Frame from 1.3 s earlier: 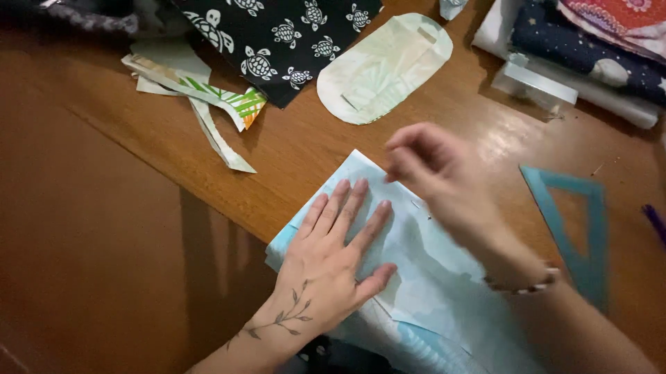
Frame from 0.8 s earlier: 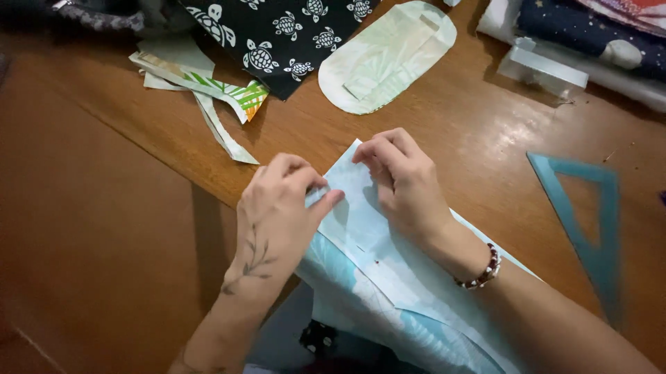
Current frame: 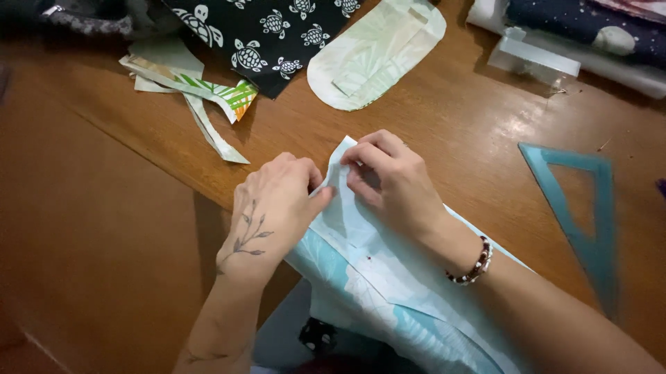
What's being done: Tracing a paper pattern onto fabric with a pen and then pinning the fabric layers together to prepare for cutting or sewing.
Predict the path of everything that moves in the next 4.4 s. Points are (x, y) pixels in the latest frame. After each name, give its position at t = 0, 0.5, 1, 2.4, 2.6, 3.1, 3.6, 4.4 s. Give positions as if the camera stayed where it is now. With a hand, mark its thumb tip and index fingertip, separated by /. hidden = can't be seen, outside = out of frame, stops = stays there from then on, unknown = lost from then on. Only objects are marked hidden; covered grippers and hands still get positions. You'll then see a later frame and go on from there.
light blue patterned fabric: (406, 278) (408, 275) (408, 280) (408, 282) (408, 282) (411, 276) (465, 283) (476, 305)
dark-headed sewing pin: hidden hidden (343, 172) hidden (337, 187) (334, 192) stops
left hand: (325, 187)/(314, 200) (328, 192)/(319, 179) (324, 189)/(320, 197) (326, 192)/(334, 186) (325, 192)/(334, 193) (309, 204)/(328, 188) (444, 267)/(458, 234) (455, 314)/(500, 268)
right hand: (353, 170)/(346, 165) (356, 171)/(349, 153) (353, 175)/(358, 164) (343, 183)/(369, 172) (340, 189)/(366, 177) (383, 138)/(375, 140) (636, 127)/(645, 117) outside

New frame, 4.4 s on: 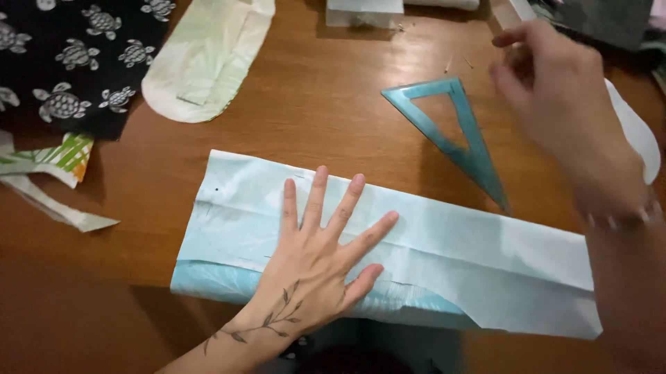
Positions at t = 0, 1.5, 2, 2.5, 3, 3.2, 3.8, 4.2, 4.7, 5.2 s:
light blue patterned fabric: (395, 255) (412, 250) (419, 257) (426, 255) stops
silver sewing pin: hidden (397, 266) (399, 276) (399, 282) (403, 270) (403, 268) (405, 273) (408, 273) (407, 264) (410, 248)
left hand: (384, 271)/(400, 213) (397, 292)/(394, 232) (397, 297)/(401, 245) (401, 256)/(399, 259) (400, 254)/(399, 256) (396, 248)/(399, 247) (406, 261)/(406, 250) (412, 260)/(405, 249) (406, 265)/(405, 264) (406, 280)/(403, 226)
right hand: (496, 66)/(497, 59) (396, 287)/(404, 294) (400, 294)/(406, 296) (403, 295)/(414, 300) (402, 275)/(412, 280) (405, 274)/(414, 279) (405, 281)/(410, 279) (409, 281)/(414, 280) (412, 275)/(416, 278) (438, 258)/(443, 260)

